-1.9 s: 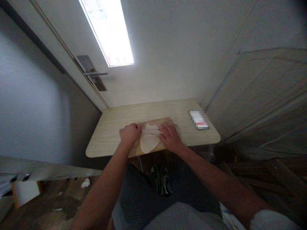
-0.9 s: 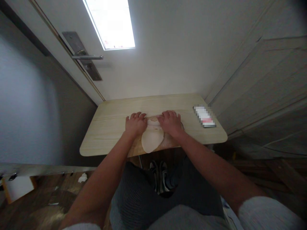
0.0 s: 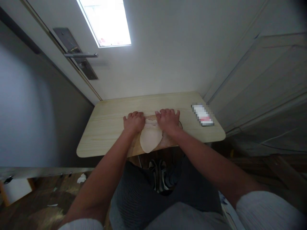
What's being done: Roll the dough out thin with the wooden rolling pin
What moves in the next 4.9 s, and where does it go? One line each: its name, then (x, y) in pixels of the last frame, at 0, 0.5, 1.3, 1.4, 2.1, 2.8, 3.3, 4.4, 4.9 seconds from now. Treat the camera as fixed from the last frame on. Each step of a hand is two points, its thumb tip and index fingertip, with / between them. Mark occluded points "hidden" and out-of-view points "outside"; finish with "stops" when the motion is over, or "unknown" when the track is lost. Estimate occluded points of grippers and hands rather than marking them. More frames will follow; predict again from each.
wooden rolling pin: (152, 123) (152, 123) (152, 121) (152, 121) (152, 122) (152, 124) (152, 127) (153, 140) (151, 130)
left hand: (143, 117)/(143, 114) (145, 118)/(144, 115) (145, 112)/(144, 111) (145, 111)/(144, 111) (145, 113)/(144, 112) (145, 119)/(142, 114) (145, 124)/(141, 122) (143, 145)/(140, 134) (143, 129)/(141, 123)
right hand: (157, 112)/(161, 113) (156, 115)/(159, 113) (155, 105)/(159, 109) (155, 105)/(160, 109) (155, 109)/(159, 107) (154, 118)/(160, 111) (155, 125)/(161, 117) (157, 153)/(162, 135) (156, 131)/(159, 121)

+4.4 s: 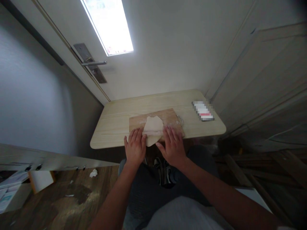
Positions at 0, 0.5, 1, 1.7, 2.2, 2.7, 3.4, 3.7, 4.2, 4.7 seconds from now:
wooden rolling pin: (153, 133) (153, 125) (152, 120) (151, 117) (152, 118) (151, 117) (152, 123) (153, 127) (152, 133) (155, 127)
left hand: (145, 137)/(143, 128) (145, 124)/(144, 119) (145, 115)/(144, 112) (144, 109)/(143, 107) (145, 110)/(144, 108) (145, 114)/(144, 112) (145, 121)/(143, 117) (145, 127)/(143, 122) (144, 139)/(143, 133) (141, 138)/(135, 128)
right hand: (157, 144)/(162, 129) (157, 125)/(160, 116) (154, 115)/(158, 108) (152, 106)/(156, 104) (152, 108)/(157, 105) (153, 113)/(158, 109) (155, 124)/(160, 116) (156, 132)/(161, 119) (161, 143)/(162, 131) (168, 131)/(168, 127)

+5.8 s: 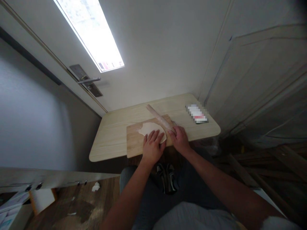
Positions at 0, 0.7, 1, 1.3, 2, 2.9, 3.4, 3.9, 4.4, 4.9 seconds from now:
wooden rolling pin: (161, 118) (160, 119) (161, 120) (160, 120) (149, 131) (147, 132) (148, 128) stops
left hand: (165, 142)/(164, 134) (162, 142)/(163, 135) (164, 143)/(163, 135) (165, 153)/(165, 142) (142, 137)/(140, 131) (142, 134)/(140, 129) (141, 130)/(138, 125) (140, 126)/(139, 124) (139, 125)/(140, 124) (140, 124)/(138, 125)
right hand: (170, 131)/(170, 129) (168, 132)/(170, 128) (168, 131)/(170, 129) (168, 132)/(169, 128) (157, 133)/(157, 128) (152, 121)/(154, 118) (149, 119)/(155, 119) (148, 114)/(156, 118) (148, 112)/(155, 117) (148, 111)/(155, 117)

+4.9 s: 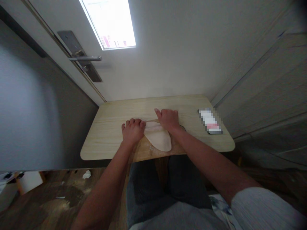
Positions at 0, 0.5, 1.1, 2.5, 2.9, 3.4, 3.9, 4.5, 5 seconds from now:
wooden rolling pin: (153, 127) (152, 126) (152, 126) (151, 120) (151, 120) (152, 122) (152, 123) (153, 128) (153, 131)
left hand: (144, 124)/(141, 123) (144, 124)/(142, 124) (145, 122)/(142, 123) (143, 113)/(139, 118) (143, 113)/(140, 118) (144, 115)/(143, 113) (145, 119)/(144, 117) (146, 125)/(144, 120) (148, 130)/(144, 123)
right hand: (156, 110)/(162, 116) (155, 115)/(161, 118) (154, 116)/(161, 118) (152, 105)/(159, 111) (152, 106)/(159, 111) (154, 109)/(161, 109) (154, 114)/(159, 110) (155, 122)/(161, 114) (155, 129)/(163, 119)

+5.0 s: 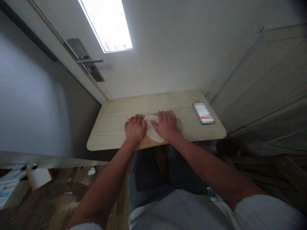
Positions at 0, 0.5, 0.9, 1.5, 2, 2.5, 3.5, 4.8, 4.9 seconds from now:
wooden rolling pin: (151, 123) (151, 128) (153, 131) (153, 138) (155, 131) (167, 112) (169, 112) (167, 113) (166, 114)
left hand: (145, 122)/(143, 116) (145, 128)/(141, 121) (145, 134)/(142, 126) (144, 143)/(141, 134) (148, 135)/(146, 129) (154, 124)/(155, 115) (153, 122)/(151, 121) (148, 129)/(149, 127) (149, 130)/(149, 129)
right hand: (152, 121)/(159, 112) (152, 129)/(161, 117) (153, 138)/(161, 123) (157, 150)/(160, 136) (161, 136)/(161, 130) (169, 121)/(170, 123) (171, 123)/(171, 124) (169, 124)/(170, 124) (169, 124)/(169, 124)

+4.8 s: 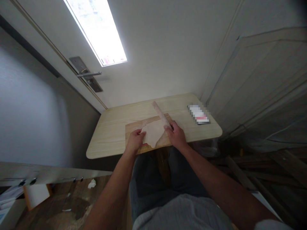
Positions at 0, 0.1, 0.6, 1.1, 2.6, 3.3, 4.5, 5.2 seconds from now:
wooden rolling pin: (163, 116) (162, 117) (160, 119) (158, 121) (146, 126) (147, 127) (146, 126) (147, 124)
left hand: (146, 133)/(147, 132) (147, 134)/(147, 133) (147, 137)/(146, 137) (153, 148)/(151, 153) (141, 128)/(141, 125) (142, 125)/(141, 123) (140, 121)/(138, 123) (138, 118)/(138, 121)
right hand: (166, 126)/(167, 127) (165, 126)/(166, 127) (164, 128)/(165, 127) (162, 130)/(164, 129) (151, 118)/(156, 114) (148, 117)/(155, 119) (148, 115)/(154, 117) (147, 112)/(154, 115)

